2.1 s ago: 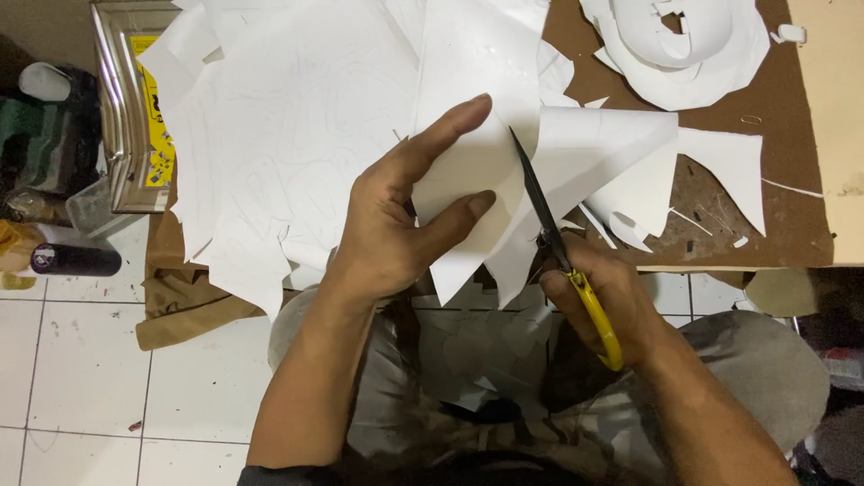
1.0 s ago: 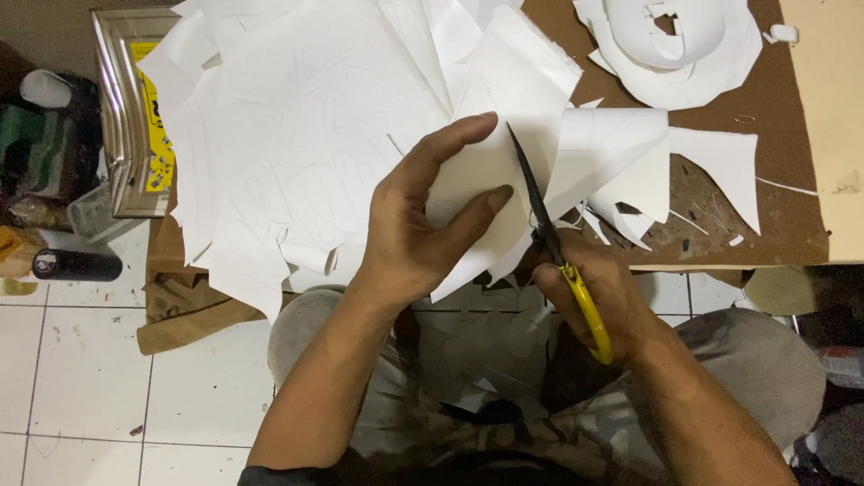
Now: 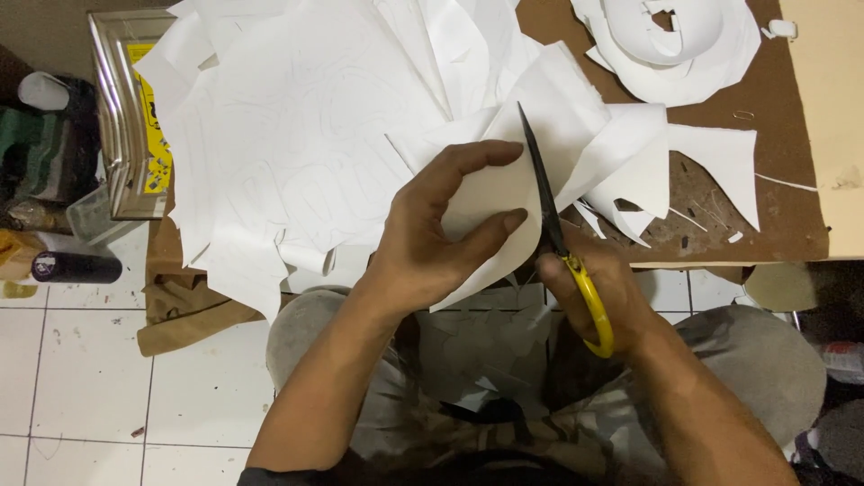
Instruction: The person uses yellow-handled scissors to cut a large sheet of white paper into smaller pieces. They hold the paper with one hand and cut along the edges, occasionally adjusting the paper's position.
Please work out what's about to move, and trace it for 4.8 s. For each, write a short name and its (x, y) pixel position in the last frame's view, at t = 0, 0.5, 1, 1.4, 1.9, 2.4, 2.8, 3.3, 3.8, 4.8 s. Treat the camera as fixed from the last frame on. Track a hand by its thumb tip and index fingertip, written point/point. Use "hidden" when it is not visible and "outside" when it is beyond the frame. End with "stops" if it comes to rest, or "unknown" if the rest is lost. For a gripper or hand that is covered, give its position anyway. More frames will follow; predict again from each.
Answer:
yellow-handled scissors: (556, 236) (546, 228) outside outside (792, 194) (739, 185) (741, 189) (648, 205) (614, 228) (523, 275)
large white paper sheet: (560, 135) (588, 139) (590, 137) (590, 137) (542, 140) (501, 150) (469, 158) (480, 169) (471, 142) (515, 135)
petal-shaped white paper piece: (486, 223) (483, 224) (564, 230) (853, 181) stops
left hand: (516, 213)/(512, 151) (514, 226)/(514, 152) (597, 195)/(602, 124) (754, 132)/(811, 26) (536, 194)/(539, 124) unknown
right hand: (546, 260)/(512, 227) (532, 248)/(542, 272) (861, 247)/(770, 244) outside/(834, 250) (756, 199)/(716, 221) (717, 203)/(691, 220) (713, 196)/(680, 244) (614, 223)/(614, 245) (585, 243)/(586, 260) (515, 302)/(496, 307)

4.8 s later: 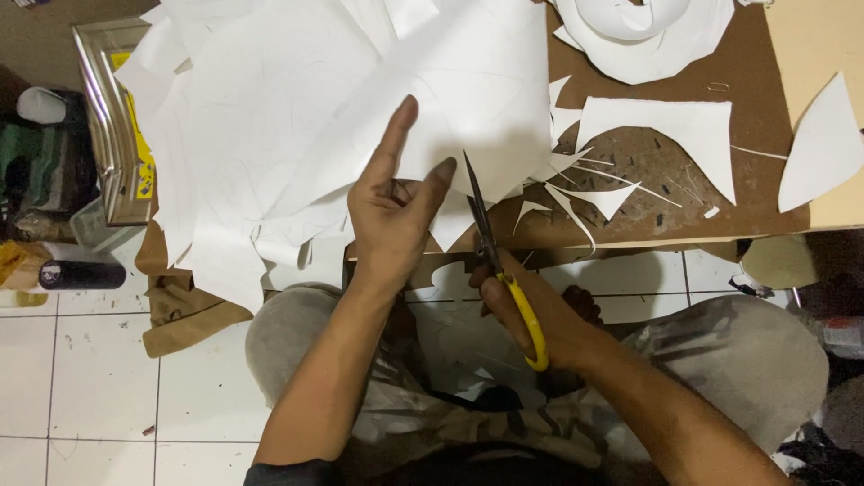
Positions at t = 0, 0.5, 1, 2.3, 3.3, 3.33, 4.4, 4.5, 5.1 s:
yellow-handled scissors: (493, 257) (496, 251) (510, 241) (515, 251) (514, 250) (513, 250) (489, 198) (484, 191) (561, 171)
large white paper sheet: (452, 115) (452, 111) (475, 126) (452, 141) (437, 135) (436, 135) (480, 114) (493, 112) (493, 112)
petal-shaped white paper piece: hidden hidden hidden hidden hidden hidden (431, 241) (422, 235) (430, 145)
left hand: (446, 169)/(400, 103) (448, 174)/(402, 107) (478, 197)/(450, 126) (399, 200)/(391, 147) (413, 226)/(414, 165) (413, 226)/(414, 165) (426, 240)/(443, 168) (420, 215)/(435, 160) (434, 160)/(394, 126)
right hand: (481, 282)/(470, 289) (487, 279)/(489, 296) (498, 258)/(499, 283) (508, 280)/(508, 286) (502, 278)/(516, 278) (503, 277)/(519, 280) (477, 222)/(495, 226) (473, 212)/(497, 230) (516, 198)/(525, 213)

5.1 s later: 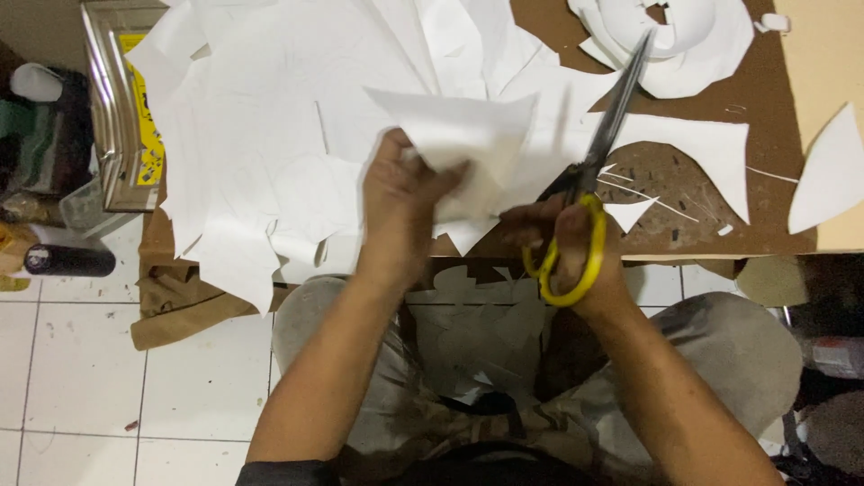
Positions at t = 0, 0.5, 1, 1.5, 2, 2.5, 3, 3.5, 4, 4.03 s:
yellow-handled scissors: (585, 182) (649, 172) (520, 253) (537, 245) (535, 239) (546, 233) (547, 233) (550, 227) (560, 227) (560, 227)
petal-shaped white paper piece: (459, 149) (540, 152) (432, 76) (466, 98) (469, 95) (491, 110) (490, 109) (489, 130) (486, 142) (486, 142)
left hand: (463, 163)/(424, 128) (509, 181)/(484, 112) (447, 133)/(415, 75) (496, 166)/(466, 91) (495, 170)/(460, 86) (510, 177)/(488, 102) (511, 181)/(485, 105) (519, 184)/(503, 122) (525, 194)/(511, 124) (524, 194)/(510, 125)
right hand: (539, 206)/(545, 221) (571, 195)/(572, 206) (513, 282)/(496, 273) (524, 267)/(524, 277) (524, 265)/(521, 276) (524, 260)/(506, 225) (536, 259)/(527, 264) (536, 255)/(529, 254) (550, 253)/(542, 257) (550, 254)/(544, 258)

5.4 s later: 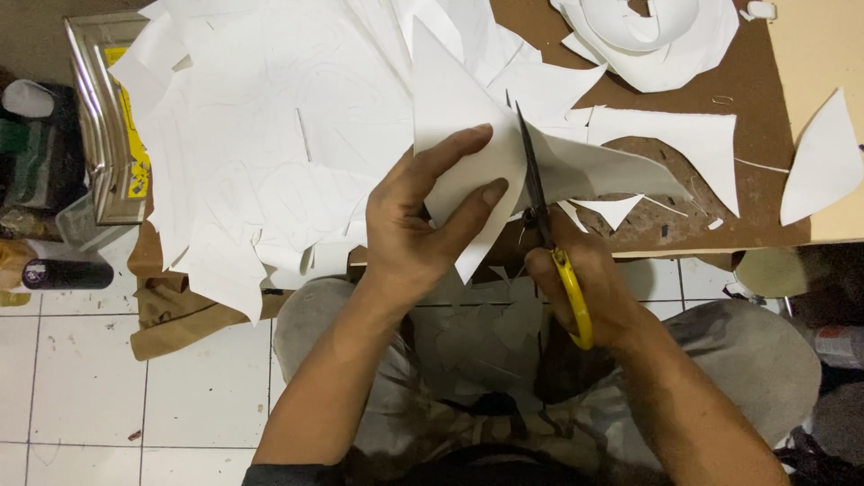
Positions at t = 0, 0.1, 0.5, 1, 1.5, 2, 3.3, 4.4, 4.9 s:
yellow-handled scissors: (543, 223) (546, 227) (549, 234) (534, 230) (546, 227) (551, 214) outside (659, 138) (652, 89)
petal-shaped white paper piece: (466, 149) (466, 152) (459, 157) (462, 170) (481, 183) (495, 204) outside (800, 150) (800, 150)
curved white paper offcut: (594, 169) (598, 173) (581, 183) (545, 142) (565, 176) hidden (483, 189) (431, 139) (524, 340)
left hand: (498, 189)/(480, 134) (495, 191)/(478, 132) (485, 197)/(473, 139) (482, 185)/(465, 131) (499, 199)/(489, 139) (512, 217)/(521, 161) (810, 139)/(810, 70) (411, 151)/(423, 134) (495, 253)/(505, 236)
right hand: (530, 249)/(521, 237) (533, 251)/(522, 246) (540, 262)/(544, 271) (526, 267)/(527, 267) (536, 258)/(543, 273) (526, 240)/(514, 211) outside (612, 154)/(614, 179) (614, 132)/(627, 145)

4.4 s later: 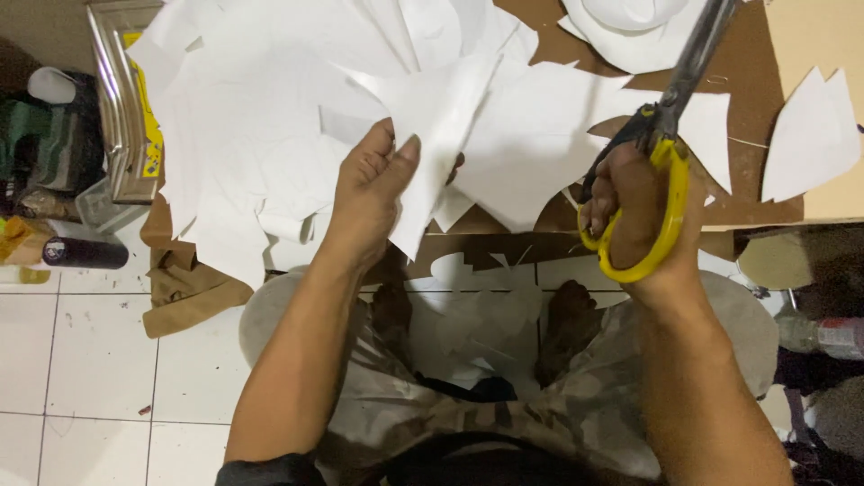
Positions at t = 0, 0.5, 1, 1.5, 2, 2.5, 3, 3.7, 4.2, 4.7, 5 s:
yellow-handled scissors: (661, 128) (657, 79) (643, 140) (613, 171) (540, 206) (535, 209) (539, 210) (526, 227) (537, 216) (534, 221) (533, 212)
large white paper sheet: (529, 142) (529, 142) (532, 153) (442, 124) (437, 101) (466, 94) (463, 96) (451, 76) (491, 88) (479, 84) (488, 70)
curved white paper offcut: (435, 128) (525, 329) hidden hidden hidden hidden hidden hidden hidden hidden hidden
left hand: (416, 140)/(428, 124) (498, 242)/(508, 227) (483, 179)/(465, 133) (430, 102)/(368, 11) (452, 114)/(403, 33) (473, 126)/(426, 48) (470, 129)/(420, 46) (441, 124)/(392, 37) (476, 154)/(436, 55) (460, 143)/(423, 57) (481, 157)/(439, 61)
right hand: (615, 144)/(617, 169) (618, 123)/(631, 136) (613, 167)/(627, 182) (582, 192)/(582, 206) (535, 249)/(522, 254) (526, 237)/(519, 246) (528, 239)/(538, 262) (515, 253)/(535, 276) (527, 246)/(528, 248) (525, 253)/(552, 281) (520, 247)/(510, 233)

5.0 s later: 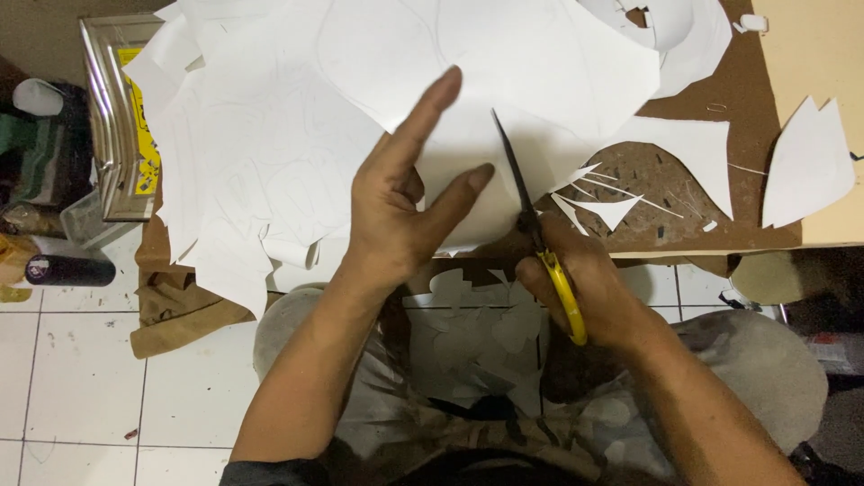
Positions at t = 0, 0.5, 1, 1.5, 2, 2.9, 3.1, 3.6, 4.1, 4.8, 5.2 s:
yellow-handled scissors: (533, 227) (537, 229) (518, 245) (553, 216) (612, 180) (541, 218) (539, 224) (538, 211) (529, 160) (539, 201) (551, 198)
large white paper sheet: (499, 94) (505, 114) (454, 114) (512, 132) (621, 92) (504, 122) (496, 124) (478, 129) (469, 110) (466, 120) (504, 153)
left hand: (483, 173)/(445, 81) (479, 172)/(453, 97) (456, 191)/(452, 81) (469, 146)/(425, 71) (534, 174)/(509, 122) (482, 127)/(437, 64) (471, 131)/(427, 56) (501, 161)/(478, 77) (487, 115)/(477, 50) (474, 144)/(469, 98) (507, 166)/(505, 100)
right hand: (521, 262)/(510, 247) (527, 262)/(548, 281) (525, 276)/(510, 284) (554, 226)/(544, 281) (620, 199)/(563, 238) (529, 242)/(532, 278) (527, 252)/(541, 267) (528, 241)/(533, 252) (512, 177)/(520, 218) (534, 220)/(527, 240) (538, 219)/(539, 258)

